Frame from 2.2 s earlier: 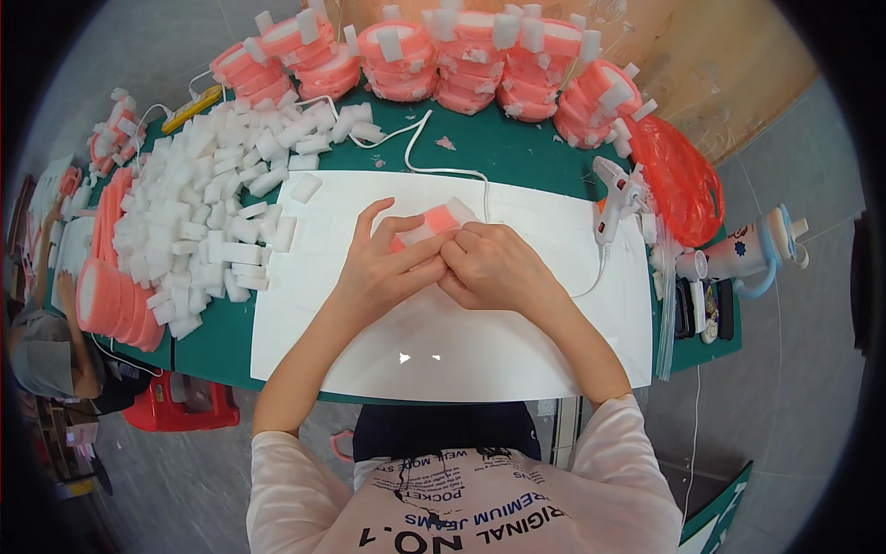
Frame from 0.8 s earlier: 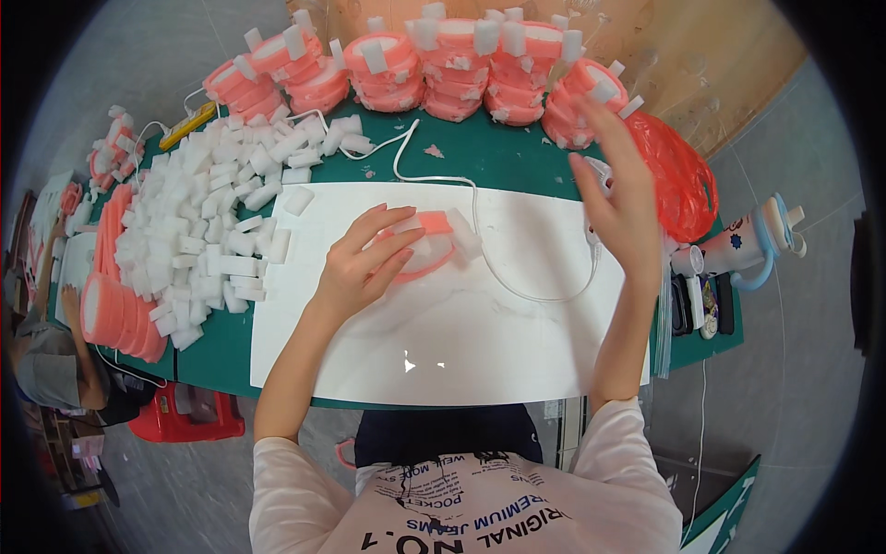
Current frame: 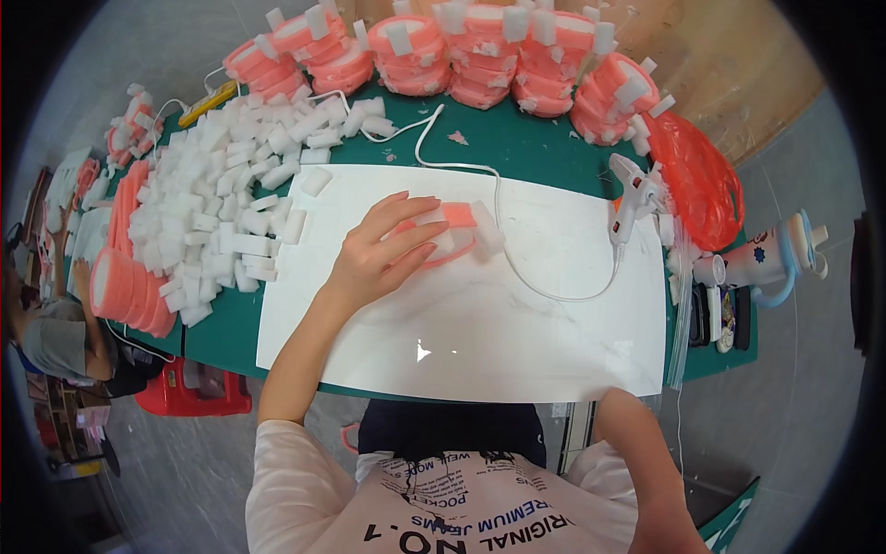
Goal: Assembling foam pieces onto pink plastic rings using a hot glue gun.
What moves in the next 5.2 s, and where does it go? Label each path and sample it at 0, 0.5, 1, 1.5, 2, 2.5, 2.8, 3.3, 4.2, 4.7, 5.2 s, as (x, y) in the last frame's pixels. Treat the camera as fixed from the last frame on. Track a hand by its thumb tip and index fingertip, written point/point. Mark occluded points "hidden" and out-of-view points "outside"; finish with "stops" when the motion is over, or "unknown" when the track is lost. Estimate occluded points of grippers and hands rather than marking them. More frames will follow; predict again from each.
pink foam ring with white tabs: (440, 233) (439, 232) (434, 234) (433, 236) (437, 232) (439, 236) (439, 236) (441, 237) (454, 222) (418, 211) (432, 214)
left hand: (423, 244)/(439, 224) (420, 242)/(437, 223) (426, 242)/(425, 216) (432, 245)/(424, 221) (428, 239)/(419, 210) (434, 247)/(425, 219) (433, 249)/(425, 220) (431, 246)/(428, 220) (419, 249)/(418, 213) (393, 189)/(386, 163) (411, 237)/(424, 183)
right hand: outside outside outside (464, 258)/(452, 226) (482, 232)/(468, 206) (478, 239)/(465, 212) (477, 242)/(465, 215) (475, 245)/(463, 218) (494, 243)/(480, 186) (468, 245)/(480, 220) (466, 248)/(478, 231)

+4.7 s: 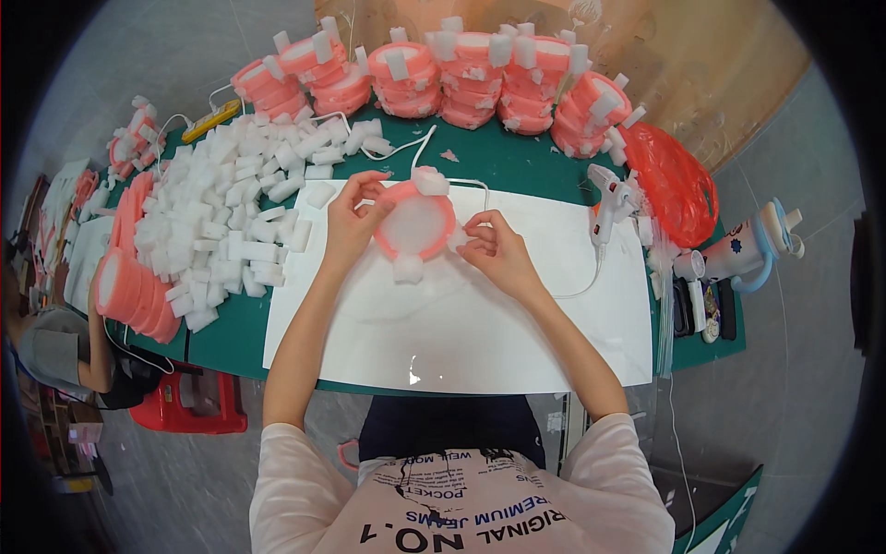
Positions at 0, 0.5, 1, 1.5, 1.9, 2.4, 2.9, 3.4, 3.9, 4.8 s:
pink foam ring with white tabs: (414, 222) (427, 224) (424, 219) (433, 224) (432, 227) (436, 223) (435, 224) (433, 225) stops
white hot glue gun: (612, 198) (612, 198) (612, 198) (612, 198) (612, 198) (613, 190) (625, 187) (550, 234) (526, 236) (525, 241)
left hand: (391, 202)/(384, 179) (409, 244)/(420, 195) (405, 233)/(404, 194) (412, 232)/(408, 211) (412, 237)/(408, 217) (414, 235)/(410, 215) (414, 232)/(415, 212) (413, 235)/(409, 200) stops
right hand: (459, 251)/(470, 228) (458, 256)/(467, 240) (453, 266)/(458, 251) (482, 268)/(483, 280) (626, 209)/(631, 234) (592, 213)/(607, 214) (602, 218)/(586, 190) (545, 292)/(515, 253) (517, 284)/(506, 255) (524, 293)/(516, 271)

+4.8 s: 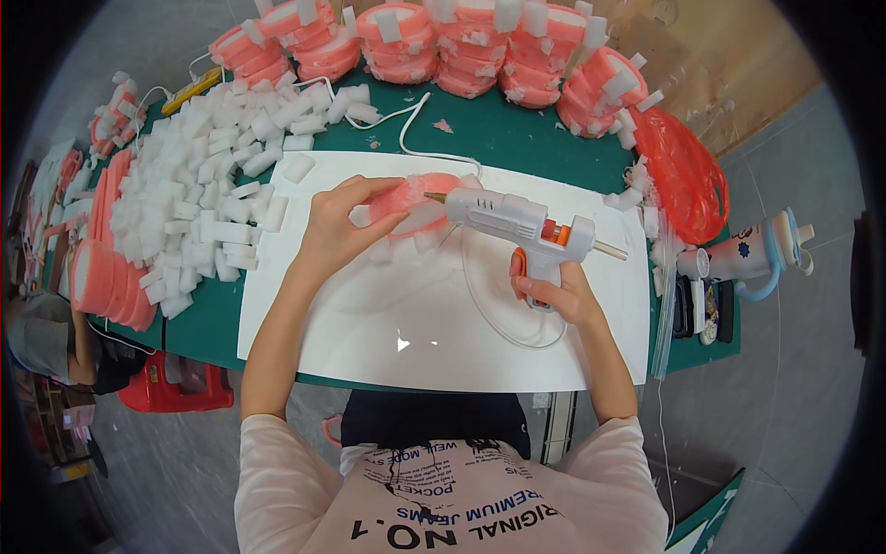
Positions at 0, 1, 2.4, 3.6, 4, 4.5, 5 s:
pink foam ring with white tabs: (417, 206) hidden (437, 203) (421, 204) stops
white hot glue gun: (526, 230) (637, 180) hidden (618, 190) stops
white foam block: hidden hidden (323, 121) (364, 64) (343, 20) (439, 79) (446, 176)
white foam block: hidden hidden hidden hidden (391, 77) (363, 143) (363, 143)
right hand: (521, 288)/(514, 261) (611, 197)/(620, 209) (355, 130)/(336, 132) (366, 73)/(388, 58) (343, 16)/(359, 16) (441, 81)/(448, 65) (442, 186)/(443, 162)

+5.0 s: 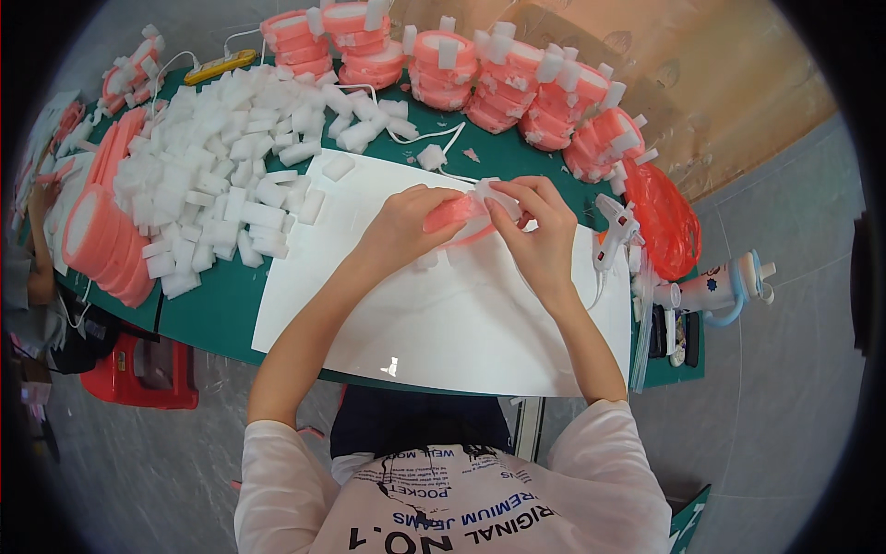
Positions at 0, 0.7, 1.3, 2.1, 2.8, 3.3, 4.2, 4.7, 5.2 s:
pink foam ring with white tabs: (461, 219) (455, 220) (477, 222) (474, 227) (475, 224) (483, 223) (468, 222) stops
white foam block: (496, 198) (484, 205) (484, 223) (489, 226) (487, 220) (494, 220) (483, 215) stops
left hand: (456, 227)/(455, 198) (452, 225)/(454, 196) (458, 239)/(490, 203) (458, 237)/(491, 210) (455, 235)/(485, 201) (458, 234)/(487, 201) (451, 231)/(481, 197) stops
right hand: (491, 207)/(495, 186) (475, 231)/(482, 195) (489, 239)/(497, 216) (431, 142)/(430, 152) unknown

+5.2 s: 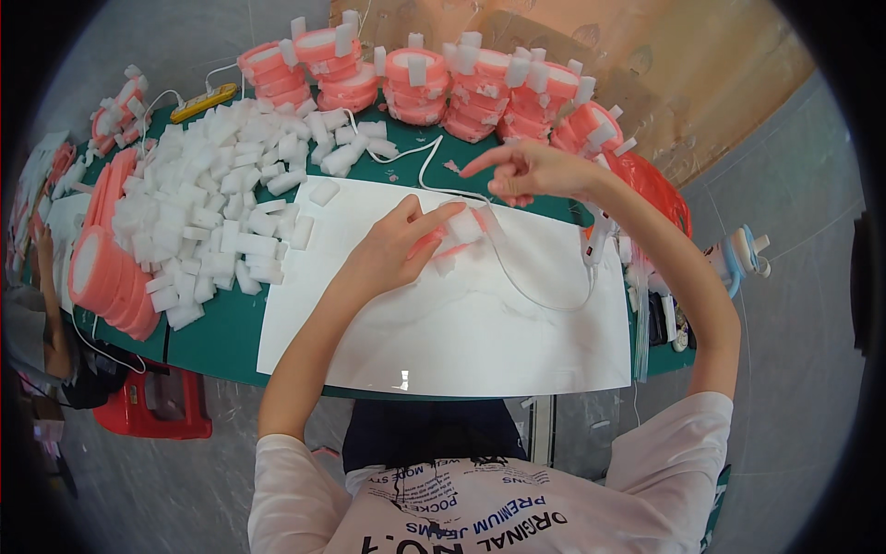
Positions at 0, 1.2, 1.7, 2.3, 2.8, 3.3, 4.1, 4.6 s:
white foam block: (464, 224) (448, 227) (472, 226) (470, 209) (464, 225) (455, 225) (445, 224) (442, 221)
left hand: (436, 244)/(460, 208) (437, 244)/(461, 209) (439, 243)/(463, 207) (440, 226)/(465, 189) (433, 243)/(458, 206) (428, 243)/(452, 205) (416, 241)/(442, 203) (417, 239)/(442, 201)
right hand: (487, 194)/(470, 180) outside unknown

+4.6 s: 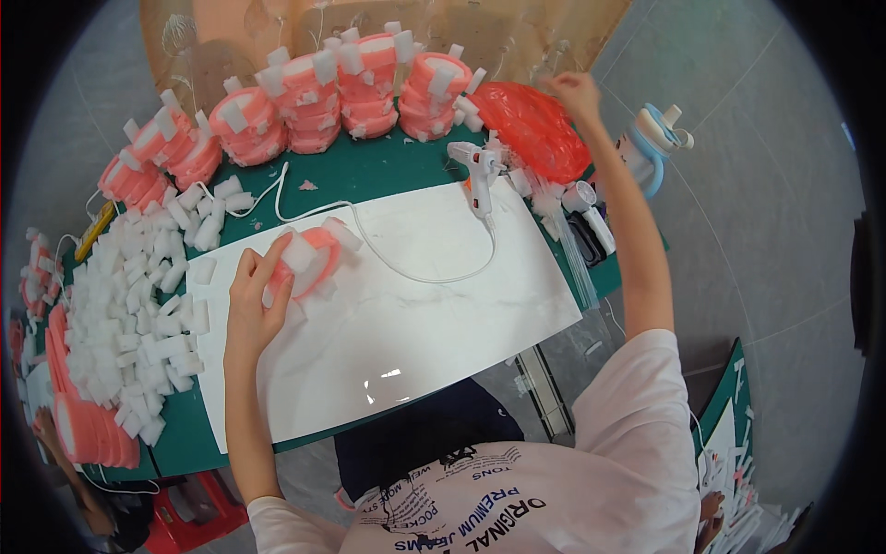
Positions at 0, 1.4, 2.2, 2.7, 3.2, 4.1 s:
right hand: (537, 86)/(547, 87) (513, 138)/(505, 136) (499, 155)/(503, 122) (539, 121)/(528, 110) (550, 93)/(542, 92) (572, 255)/(561, 241)

